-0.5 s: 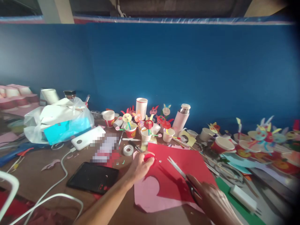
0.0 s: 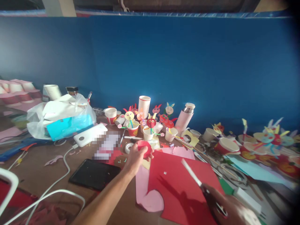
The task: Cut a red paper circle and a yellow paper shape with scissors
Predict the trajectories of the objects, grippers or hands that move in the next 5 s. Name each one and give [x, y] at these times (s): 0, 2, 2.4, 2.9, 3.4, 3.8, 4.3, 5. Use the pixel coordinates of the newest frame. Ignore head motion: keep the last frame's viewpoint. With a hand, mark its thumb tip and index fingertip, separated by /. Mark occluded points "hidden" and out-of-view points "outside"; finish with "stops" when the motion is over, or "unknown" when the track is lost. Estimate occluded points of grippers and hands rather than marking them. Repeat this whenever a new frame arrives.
black-handled scissors: [205, 190] hidden [159, 162] [158, 161] [158, 161] [158, 161] [158, 161] [164, 150]
left hand: [150, 147]/[152, 147] [149, 149]/[151, 151] [149, 150]/[151, 152] [149, 150]/[151, 151] [149, 149]/[151, 151] [150, 150]/[152, 153] [149, 149]/[151, 152] [150, 146]/[150, 148]

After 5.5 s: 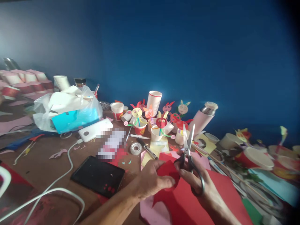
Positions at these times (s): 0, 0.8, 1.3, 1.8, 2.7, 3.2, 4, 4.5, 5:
black-handled scissors: [187, 154] [188, 158] [174, 163] [168, 172] stops
red paper circle: [168, 175] [169, 169] [152, 157] [151, 157] [154, 159] stops
left hand: [179, 182]/[179, 177] [174, 163]/[175, 164] [159, 152]/[158, 152] [156, 151]/[155, 153] [157, 154]/[157, 153] [157, 154]/[158, 153] [157, 154]/[158, 154] stops
right hand: [180, 169]/[178, 161] [178, 165]/[179, 157] [177, 175]/[168, 165] [172, 190]/[162, 175] [168, 187]/[162, 173] [167, 186]/[162, 173] [170, 188]/[163, 175] [170, 186]/[163, 176] [170, 186]/[163, 176]

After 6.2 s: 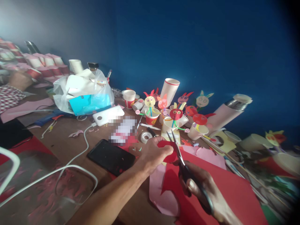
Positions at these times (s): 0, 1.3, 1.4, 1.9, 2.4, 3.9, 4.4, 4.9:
black-handled scissors: [184, 166] [187, 168] [187, 168] [188, 169] [190, 170] [205, 152] [200, 153] [196, 154]
red paper circle: [167, 151] [169, 154] [169, 154] [170, 155] [172, 157] [169, 139] [168, 139] [167, 136]
left hand: [171, 149]/[172, 147] [172, 152]/[171, 146] [172, 153]/[171, 146] [173, 154]/[175, 150] [175, 157]/[177, 152] [166, 136]/[172, 134] [174, 140]/[169, 136] [165, 133]/[168, 131]
right hand: [185, 180]/[175, 167] [192, 183]/[181, 177] [192, 183]/[180, 176] [192, 183]/[180, 174] [192, 184]/[182, 174] [213, 164]/[197, 155] [206, 162]/[190, 152] [202, 162]/[187, 151]

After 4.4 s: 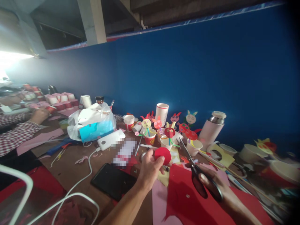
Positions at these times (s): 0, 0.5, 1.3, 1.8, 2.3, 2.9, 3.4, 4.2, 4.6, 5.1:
black-handled scissors: [195, 167] [192, 169] [241, 219] outside outside stops
red paper circle: [162, 156] [161, 153] [163, 158] outside outside outside outside outside outside outside
left hand: [167, 156]/[164, 153] [159, 150]/[162, 148] [162, 156]/[162, 157] [166, 218]/outside [166, 224]/outside [167, 223]/[172, 220] [166, 224]/[171, 221] outside outside [169, 223]/[171, 224]
right hand: [197, 173]/[185, 167] [194, 174]/[183, 167] outside/[239, 215] outside [200, 196]/[197, 193] [190, 192]/[190, 198] [193, 196]/[196, 205] [192, 195]/[195, 204] [187, 198]/[190, 206] [185, 197]/[187, 205]

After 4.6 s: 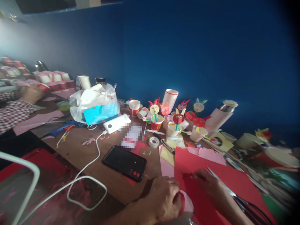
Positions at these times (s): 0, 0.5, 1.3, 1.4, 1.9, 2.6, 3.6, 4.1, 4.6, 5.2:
red paper circle: [178, 202] [177, 201] [177, 200] [178, 201] [178, 203] [185, 202] [183, 201] [183, 184] [193, 183] [191, 174]
left hand: [178, 198]/[179, 197] [179, 194]/[180, 195] [179, 196]/[180, 193] [179, 196]/[180, 194] [180, 198]/[179, 195] [186, 199]/[184, 197] [185, 196]/[183, 198] [184, 174]/[176, 185] [191, 176]/[191, 185] [188, 166]/[184, 177]
right hand: [194, 175]/[195, 181] [191, 175]/[192, 180] [186, 174]/[186, 175] [186, 174]/[185, 175] [186, 176]/[186, 177] [188, 173]/[186, 174] unknown

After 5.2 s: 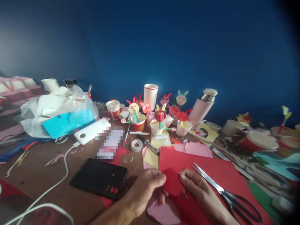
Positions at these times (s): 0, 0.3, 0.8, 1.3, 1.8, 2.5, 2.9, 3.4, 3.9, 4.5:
red paper circle: [173, 182] [173, 182] [171, 183] [171, 181] [176, 174] [171, 184] [176, 190] hidden hidden [176, 166]
left hand: [168, 174]/[166, 187] [169, 175]/[166, 186] [165, 177]/[165, 185] outside/[175, 215] [170, 201]/[173, 200] [165, 200]/[168, 200] [164, 199]/[165, 184] [161, 180]/[163, 159] [165, 169]/[168, 153] unknown
right hand: [178, 175]/[180, 187] [178, 175]/[181, 186] [178, 176]/[182, 189] [180, 175]/[177, 177] [183, 172]/[182, 177] [181, 180]/[179, 184] [186, 188]/[186, 194] unknown

